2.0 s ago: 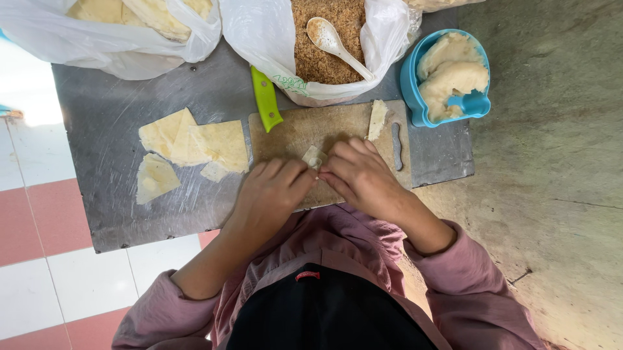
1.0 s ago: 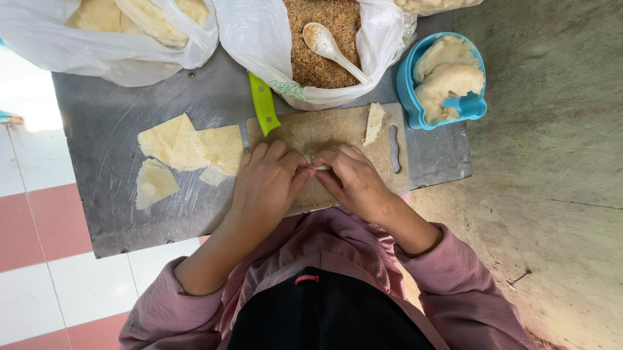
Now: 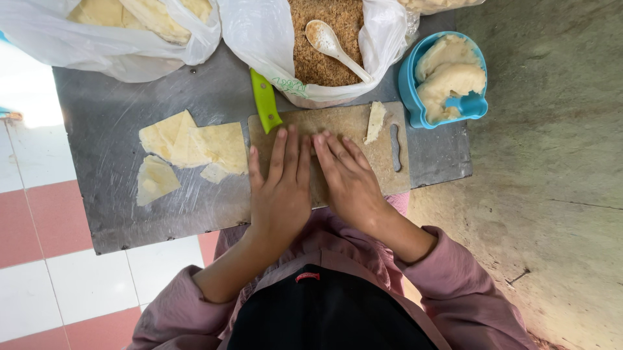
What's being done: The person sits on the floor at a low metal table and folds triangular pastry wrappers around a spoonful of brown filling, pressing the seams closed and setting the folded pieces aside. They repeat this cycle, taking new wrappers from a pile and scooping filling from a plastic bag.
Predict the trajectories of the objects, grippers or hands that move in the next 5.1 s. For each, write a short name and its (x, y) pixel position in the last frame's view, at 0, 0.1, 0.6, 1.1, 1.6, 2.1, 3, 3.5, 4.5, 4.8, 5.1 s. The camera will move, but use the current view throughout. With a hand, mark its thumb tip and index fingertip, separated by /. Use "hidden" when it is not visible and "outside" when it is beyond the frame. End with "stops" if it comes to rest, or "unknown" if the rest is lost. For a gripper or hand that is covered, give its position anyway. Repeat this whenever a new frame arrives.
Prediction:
small rolled pastry: (312, 152) (316, 143) (303, 134) hidden hidden hidden hidden hidden hidden hidden hidden
triangular pastry wrapper: (222, 146) (222, 146) (222, 146) (222, 146) (211, 137) (251, 154) (248, 159) (248, 154) (245, 168) (246, 165) (241, 161)
fanned stack of pastry wrappers: (171, 137) (171, 137) (171, 137) (156, 130) (174, 140) stops
left hand: (301, 175)/(302, 136) (302, 168)/(300, 121) (192, 147)/(160, 109) (191, 147)/(185, 123) (185, 165)/(184, 154) (246, 168)/(243, 151) (232, 162)/(231, 150) (239, 178)/(231, 165) (242, 179)/(229, 167) (232, 177)/(227, 168) (225, 177)/(215, 161)
right hand: (335, 178)/(323, 137) (332, 162)/(326, 117) (308, 132)/(306, 97) unknown

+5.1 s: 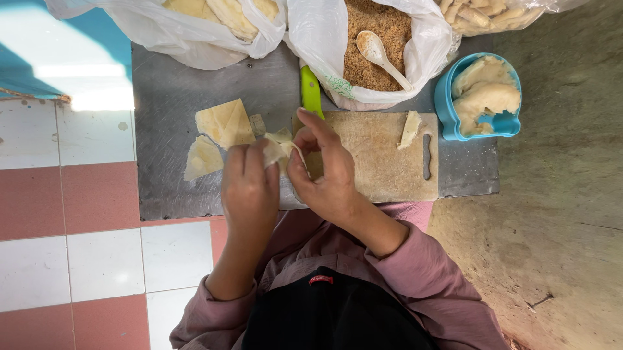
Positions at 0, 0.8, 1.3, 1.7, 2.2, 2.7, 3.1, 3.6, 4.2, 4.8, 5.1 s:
triangular pastry wrapper: (282, 151) (293, 161) (372, 163) (363, 162) stops
ragged pastry wrapper: (202, 158) (202, 158) (202, 158) (202, 158) (202, 158) (202, 158) (208, 153) (215, 140) (195, 155) stops
yellowish pastry wrapper: (279, 139) (279, 139) (279, 139) (279, 139) (275, 122) (330, 124) (300, 122) (252, 173) stops
torn pastry wrapper: hidden hidden (265, 153) (265, 153) (289, 143) (269, 132) (268, 123) (261, 124) (334, 136) (307, 175) (272, 174)
left hand: (270, 161)/(264, 144) (284, 162)/(278, 149) (350, 167)/(352, 149) (264, 169)/(259, 182) (281, 159)/(268, 138) (265, 144)/(268, 127) (225, 156)/(213, 138) (221, 142)/(215, 125) (301, 141)/(308, 133) (294, 164)/(309, 158) (256, 174)/(257, 161)
right hand: (294, 149)/(305, 110) (307, 161)/(302, 136) (404, 159)/(405, 144) (310, 159)/(311, 150) (296, 128)/(297, 120) (348, 129)/(343, 115) (309, 140)/(299, 132) (278, 123)/(275, 117) (352, 133)/(353, 106) (335, 189)/(323, 173) (258, 148)/(246, 137)

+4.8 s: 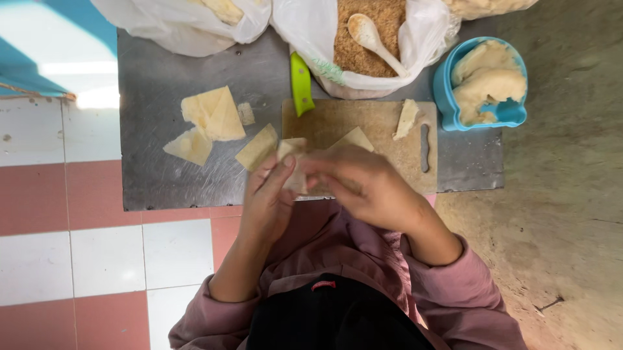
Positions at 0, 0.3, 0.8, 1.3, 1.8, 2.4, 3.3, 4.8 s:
thin triangular pastry wrapper: hidden hidden hidden hidden hidden hidden (254, 130) (204, 152)
fanned stack of pastry wrappers: (214, 113) (209, 113) (244, 89) (267, 68) (246, 111) (271, 55) (260, 85) (260, 85)
wide stack of pastry wrappers: hidden hidden hidden (238, 90) (225, 109) (214, 118) (243, 133) hidden
torn pastry wrapper: (293, 163) (261, 156) stops
left hand: (281, 153)/(298, 147) (243, 164)/(244, 150) (225, 115)/(219, 102) (219, 111)/(225, 97) (228, 126)/(230, 118) (186, 138)/(187, 131) (262, 159)/(257, 152) (193, 158)/(189, 146)
right hand: (321, 178)/(308, 160) (243, 137)/(230, 124) (253, 96)/(255, 95) (292, 67)/(290, 73) (235, 137)/(236, 100) (267, 91)/(264, 81) (270, 158)/(268, 137) (254, 147)/(243, 125)

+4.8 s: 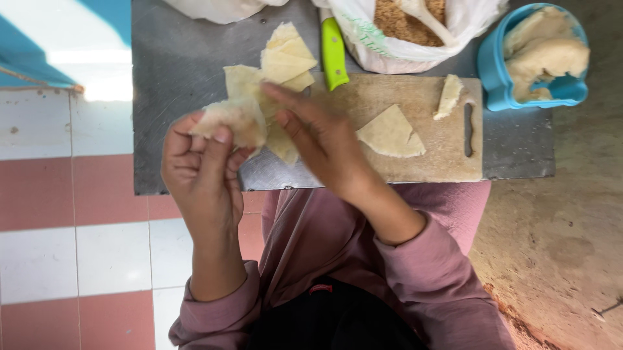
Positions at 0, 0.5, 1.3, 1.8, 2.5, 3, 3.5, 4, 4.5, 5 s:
triangular pastry wrapper: (392, 134) (388, 131) (467, 137) (479, 135) stops
thin triangular pastry wrapper: (232, 121) (339, 129) (413, 137) (407, 125) (402, 126) (398, 127) (403, 131) (401, 134) (401, 132) (390, 136)
small pastry scrap: hidden hidden hidden hidden (314, 104) (378, 149) (394, 155) stops
left hand: (217, 129)/(212, 116) (339, 134)/(337, 125) (390, 140)/(392, 114) (237, 133)/(231, 123) (310, 110)/(306, 104) (372, 143)/(381, 121) (385, 178)/(393, 147) (383, 185)/(391, 149) (386, 178)/(390, 150) (385, 154)/(363, 129)
right hand: (286, 119)/(275, 92) (393, 157)/(396, 140) (476, 154)/(485, 141) (315, 119)/(302, 104) (334, 107)/(332, 98) (400, 152)/(395, 131) (482, 140)/(486, 114) (551, 108)/(541, 102) (504, 132)/(485, 115) (418, 144)/(396, 107)

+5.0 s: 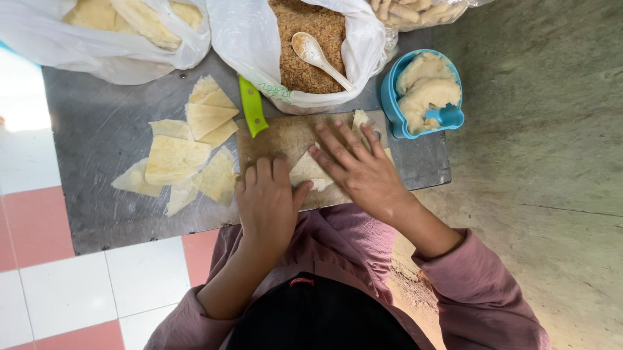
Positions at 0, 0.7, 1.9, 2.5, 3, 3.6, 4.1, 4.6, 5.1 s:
white plastic spoon: (316, 56) (316, 56) (316, 56) (341, 69) (351, 71) (338, 167) (324, 183) (306, 67) (306, 67)
left hand: (309, 186)/(286, 167) (310, 181)/(292, 166) (310, 183)/(301, 175) (306, 184)/(300, 172) (298, 178)/(295, 173) (296, 176)/(294, 172) (297, 176)/(295, 168) (304, 176)/(305, 169) (310, 175)/(306, 172)
right hand: (335, 174)/(312, 146) (341, 165)/(320, 142) (364, 105)/(372, 93) (368, 70)/(366, 66) (393, 67)/(390, 66) (373, 170)/(371, 165) (344, 214)/(343, 203) (348, 74)/(353, 45) (335, 175)/(339, 168)

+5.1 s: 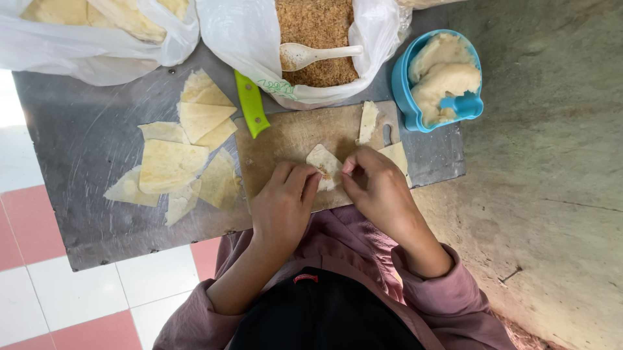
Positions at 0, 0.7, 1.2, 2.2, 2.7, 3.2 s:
thin triangular pastry wrapper: (324, 166) (320, 166) (320, 161) (318, 158) stops
left hand: (318, 176)/(313, 174) (309, 189)/(319, 171) (314, 189)/(318, 173) (314, 164)/(307, 161) (314, 174)/(314, 161) (314, 171)/(311, 156)
right hand: (344, 175)/(349, 168) (340, 190)/(332, 176) (333, 175)/(338, 170) (326, 166)/(332, 159) (326, 173)/(325, 157) (323, 170)/(326, 156)

